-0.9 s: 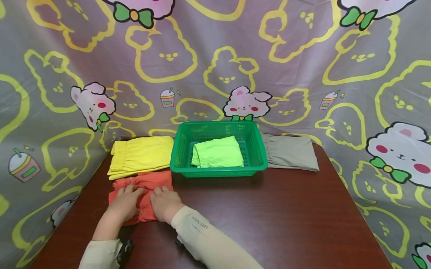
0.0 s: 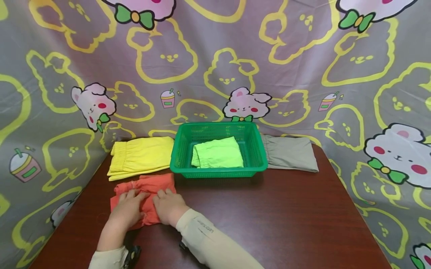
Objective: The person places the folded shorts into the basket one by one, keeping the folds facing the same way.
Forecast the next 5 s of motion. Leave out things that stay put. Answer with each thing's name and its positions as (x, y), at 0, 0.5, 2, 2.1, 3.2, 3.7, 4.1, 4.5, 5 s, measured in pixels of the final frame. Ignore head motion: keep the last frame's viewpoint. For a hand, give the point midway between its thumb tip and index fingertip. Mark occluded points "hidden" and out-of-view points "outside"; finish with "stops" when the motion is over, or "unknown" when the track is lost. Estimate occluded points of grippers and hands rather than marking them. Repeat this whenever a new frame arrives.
folded orange shorts: (143, 200) (146, 201) (150, 206) (151, 206) (154, 207) (157, 207) (160, 207) (163, 206) (168, 205)
left hand: (146, 205) (148, 207) (155, 210) (156, 211) (158, 212) (161, 213) (163, 213) (167, 212) (171, 211)
right hand: (155, 207) (159, 209) (165, 213) (165, 213) (170, 214) (172, 214) (175, 215) (177, 214) (183, 214)

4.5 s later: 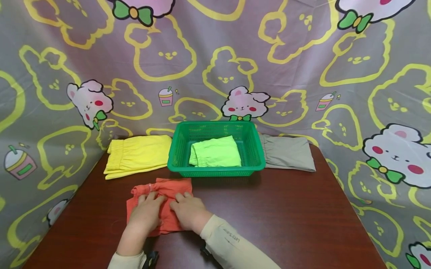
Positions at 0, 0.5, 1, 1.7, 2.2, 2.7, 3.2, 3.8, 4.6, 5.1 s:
folded orange shorts: (160, 205) (165, 205) (171, 204) (179, 204) (183, 204) (188, 203) (193, 203) (202, 202) (215, 203) (219, 202)
left hand: (164, 211) (168, 210) (173, 209) (181, 208) (186, 208) (192, 208) (196, 207) (205, 207) (218, 207) (224, 205)
right hand: (175, 214) (180, 214) (186, 214) (194, 214) (199, 214) (205, 215) (209, 214) (218, 214) (231, 214) (238, 214)

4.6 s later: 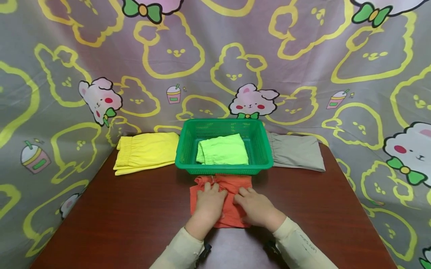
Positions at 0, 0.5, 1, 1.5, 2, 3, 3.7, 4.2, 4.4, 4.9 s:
folded orange shorts: (222, 201) (226, 201) (226, 201) (227, 201) (227, 201) (227, 201) (229, 204) (231, 207) stops
left hand: (224, 205) (230, 204) (231, 203) (216, 187) (209, 188) (209, 189) (209, 191) (212, 195) (213, 194) (215, 199)
right hand: (238, 213) (244, 213) (244, 213) (244, 212) (243, 205) (257, 195) (250, 199) (250, 202) stops

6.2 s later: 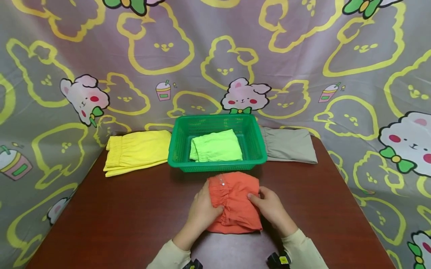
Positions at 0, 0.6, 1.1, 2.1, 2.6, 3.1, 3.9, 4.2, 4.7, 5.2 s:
folded orange shorts: (233, 203) (231, 202) (229, 202) (232, 202) (229, 201) (227, 200) (227, 198) (227, 197) (227, 195) (227, 192)
left hand: (216, 193) (217, 193) (213, 194) (216, 192) (210, 188) (208, 186) (207, 181) (204, 180) (203, 180) (201, 177)
right hand: (250, 195) (250, 193) (248, 192) (249, 189) (248, 190) (247, 192) (248, 189) (248, 187) (249, 186) (249, 182)

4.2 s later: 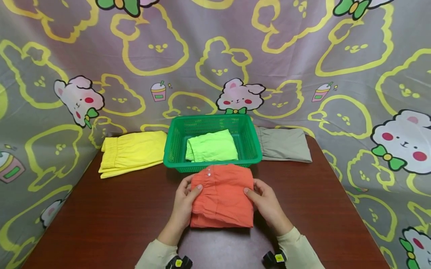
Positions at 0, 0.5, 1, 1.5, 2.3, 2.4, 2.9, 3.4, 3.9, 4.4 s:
folded orange shorts: (222, 197) (222, 194) (222, 192) (220, 179) (217, 163) (216, 161) (215, 151) (214, 142) (214, 137) (213, 135)
left hand: (199, 180) (198, 180) (196, 177) (193, 164) (192, 149) (192, 147) (192, 137) (192, 128) (193, 122) (193, 122)
right hand: (244, 186) (244, 185) (244, 181) (243, 167) (239, 152) (239, 150) (237, 141) (236, 133) (234, 127) (233, 127)

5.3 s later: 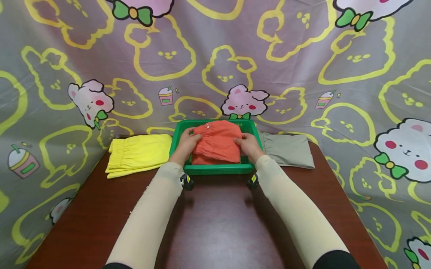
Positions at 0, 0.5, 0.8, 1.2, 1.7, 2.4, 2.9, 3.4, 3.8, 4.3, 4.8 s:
left hand: (198, 132) (198, 136) (198, 139) (197, 140) (199, 142) (198, 144) (198, 142) (195, 143) (195, 146) (200, 148) (202, 151)
right hand: (234, 138) (234, 141) (234, 143) (233, 145) (234, 151) (235, 153) (238, 153) (238, 145) (236, 144) (233, 146) (232, 150)

